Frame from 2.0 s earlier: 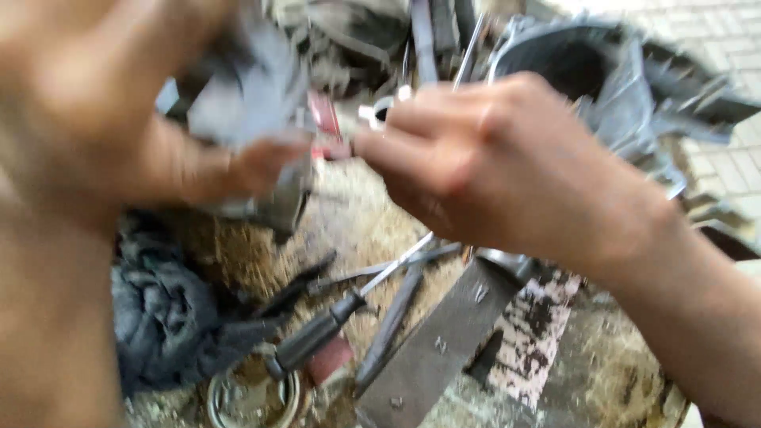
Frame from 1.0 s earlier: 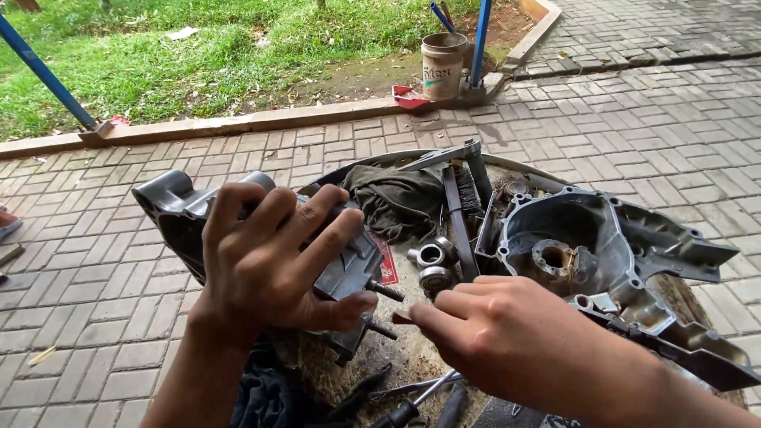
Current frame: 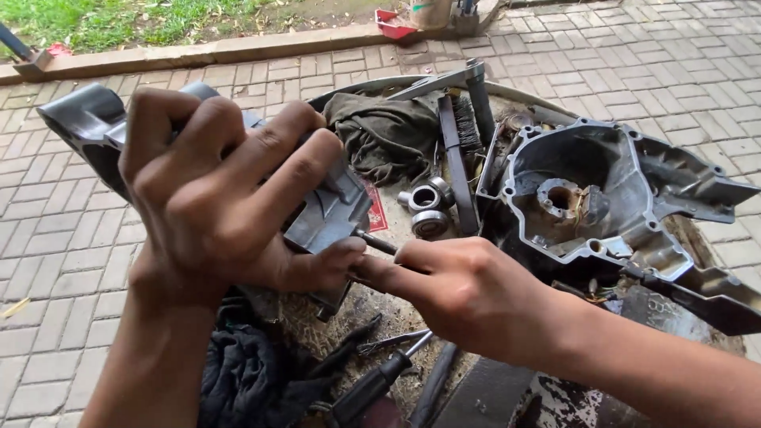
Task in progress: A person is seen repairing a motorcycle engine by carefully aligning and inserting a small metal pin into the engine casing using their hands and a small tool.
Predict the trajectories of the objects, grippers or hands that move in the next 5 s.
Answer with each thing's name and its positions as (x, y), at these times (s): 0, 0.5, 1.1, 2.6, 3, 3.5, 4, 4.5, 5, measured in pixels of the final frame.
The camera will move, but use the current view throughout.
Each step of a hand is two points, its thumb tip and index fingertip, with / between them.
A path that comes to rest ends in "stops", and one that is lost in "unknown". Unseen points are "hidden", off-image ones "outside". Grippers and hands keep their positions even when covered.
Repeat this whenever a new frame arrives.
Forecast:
grey engine casing half with two studs: (321, 212) (310, 224) (304, 213) (328, 205) (326, 206) (325, 207) (324, 206) (322, 206) (318, 209)
folded reddish sandpaper piece: hidden hidden (349, 268) (418, 297) (433, 306) (446, 298) stops
flat metal scraper blade: hidden hidden hidden hidden hidden (435, 421) outside (409, 365) (391, 289)
left hand: (362, 261)/(325, 147) (356, 265)/(318, 150) (348, 250)/(311, 140) (348, 271)/(301, 144) (346, 273)/(303, 151) (348, 266)/(306, 145) (350, 259)/(310, 147) (353, 267)/(304, 150) (346, 269)/(301, 155)
right hand: (407, 265)/(351, 260) (388, 271)/(340, 260) (401, 264)/(351, 261) (435, 291)/(440, 290) (457, 366)/(459, 377) outside (469, 404)/(477, 403) (444, 417)/(444, 421) (428, 323)/(436, 309)

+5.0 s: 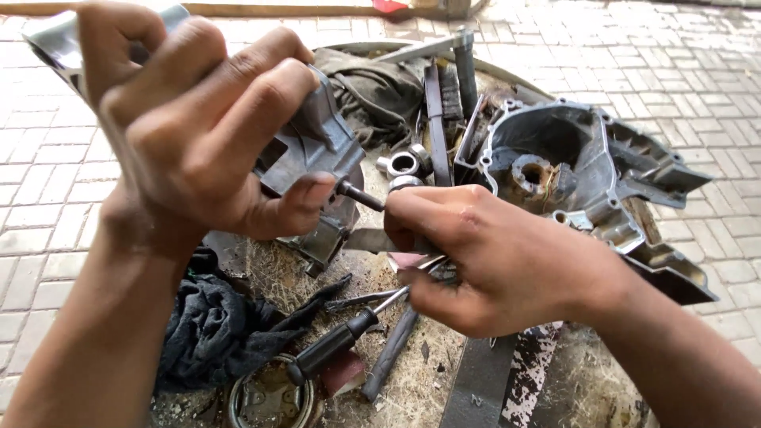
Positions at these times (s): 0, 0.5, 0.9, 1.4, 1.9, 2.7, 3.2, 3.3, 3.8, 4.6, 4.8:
grey engine casing half with two studs: (303, 145) (308, 144) (316, 158) (322, 164) (325, 159) (318, 165) (320, 160) (323, 160) (330, 168) (320, 166) (325, 164)
flat metal scraper blade: (371, 241) (361, 221) (359, 225) (355, 228) (353, 225) (341, 225) (350, 220) (351, 220) (349, 222) stops
left hand: (330, 205)/(287, 89) (330, 211)/(292, 85) (347, 226)/(300, 92) (352, 233)/(301, 96) (355, 232)/(296, 106) (348, 233)/(305, 98) (354, 229)/(311, 98) (355, 230)/(312, 98) (366, 233)/(321, 100) (353, 232)/(308, 99) (351, 232)/(308, 99)
right hand: (405, 275)/(414, 263) (376, 231)/(396, 237) (375, 231)/(384, 231) (365, 242)/(389, 250) (366, 236)/(387, 238) (351, 231)/(364, 243) (362, 232)/(373, 229) (368, 230)/(370, 221) (391, 228)/(350, 219) (383, 225)/(365, 219) (389, 225)/(360, 220)

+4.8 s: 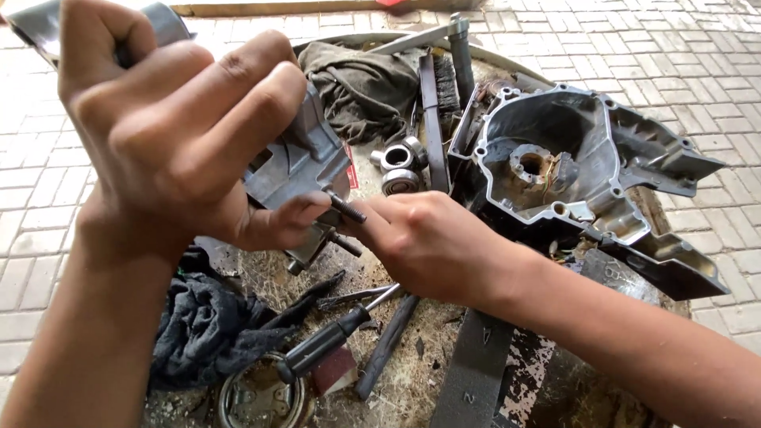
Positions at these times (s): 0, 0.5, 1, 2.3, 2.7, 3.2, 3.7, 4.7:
right hand: (379, 222)/(349, 217) (372, 217)/(366, 212) (378, 228)/(355, 225) (358, 235)/(383, 237) (353, 227)/(383, 246) (360, 230)/(350, 222) (367, 223)/(362, 228) (353, 224)/(356, 216)

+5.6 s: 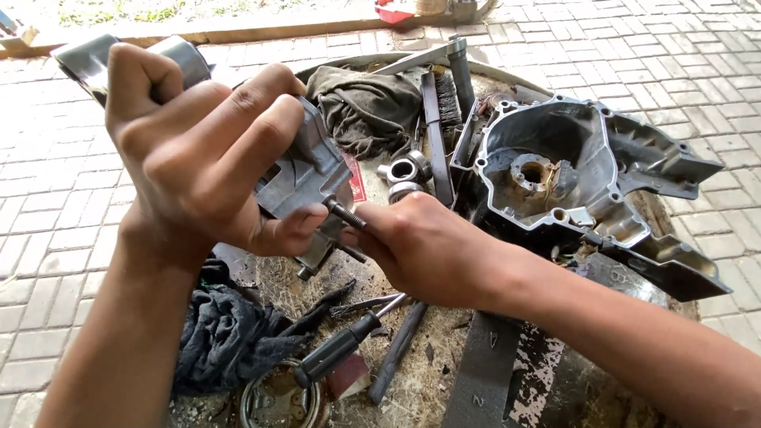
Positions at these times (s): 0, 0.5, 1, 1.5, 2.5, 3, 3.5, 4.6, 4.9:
grey engine casing half with two studs: (300, 172) (295, 174) (297, 181) (288, 174) (295, 165) (291, 149) (287, 142) (288, 168) (293, 165)
left hand: (319, 234)/(283, 121) (323, 230)/(285, 121) (329, 205)/(306, 107) (312, 204)/(280, 117) (318, 194)/(289, 107) (329, 192)/(313, 132) (349, 194)/(289, 77) (350, 190)/(303, 107) (327, 174)/(307, 103)
right hand: (345, 235)/(368, 242) (351, 250)/(350, 243) (360, 247)/(341, 221) (345, 249)/(355, 245) (359, 242)/(353, 228) (353, 242)/(351, 230) (380, 224)/(369, 219) (355, 221)/(358, 229) (348, 226)/(353, 223)

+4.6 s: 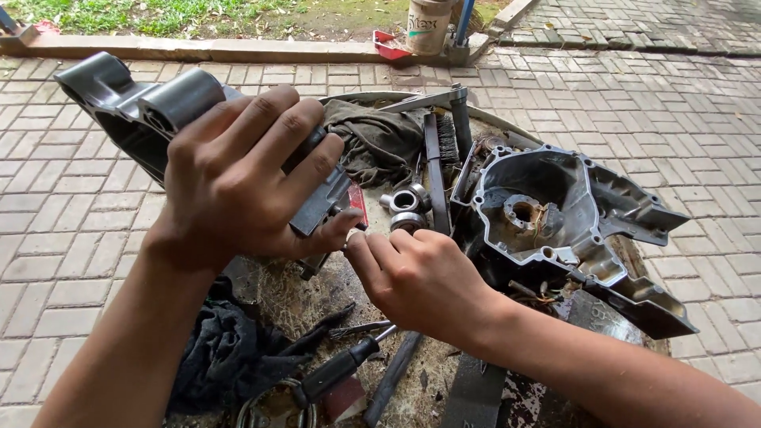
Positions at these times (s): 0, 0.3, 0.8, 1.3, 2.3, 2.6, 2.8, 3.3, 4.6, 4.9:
grey engine casing half with two studs: (315, 196) (318, 193) (321, 195) (316, 193) (317, 194) (321, 195) (326, 196) (323, 191) (324, 186) (327, 185)
left hand: (371, 219)/(331, 142) (350, 204)/(334, 139) (346, 207)/(339, 138) (349, 211)/(332, 138) (347, 198)/(334, 135) (349, 198)/(340, 133) (354, 187)/(341, 129) (357, 192)/(347, 133) (355, 182)/(345, 133) (358, 185)/(349, 132)
right hand: (363, 247)/(364, 254) (356, 250)/(360, 248) (349, 257)/(360, 245) (358, 247)/(350, 239) (369, 238)/(362, 236) (373, 238)/(356, 230) (375, 242)/(368, 241) (362, 243)/(370, 240) (359, 239)/(372, 246) (375, 240)/(380, 265)

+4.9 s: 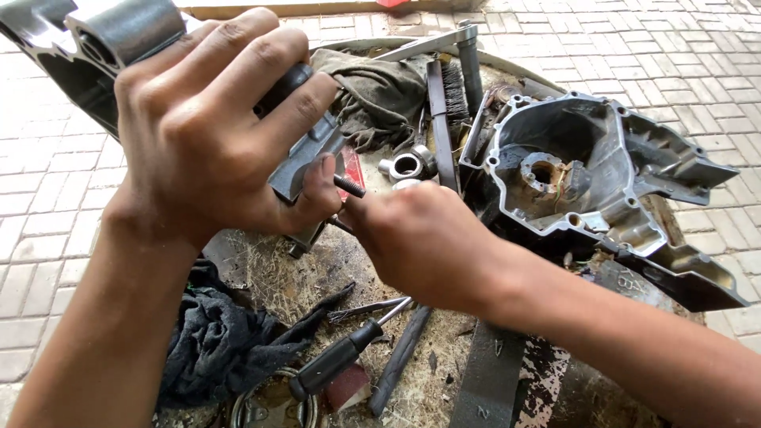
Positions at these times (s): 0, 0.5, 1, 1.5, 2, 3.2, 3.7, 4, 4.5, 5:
right hand: (370, 213)/(378, 241) (352, 209)/(371, 213) (361, 215)/(381, 236) (362, 217)/(355, 220) (370, 219)/(386, 235) (346, 212)/(362, 222) (359, 210)/(377, 230) (354, 209)/(366, 224) (372, 206)/(362, 220) (363, 208)/(350, 210)

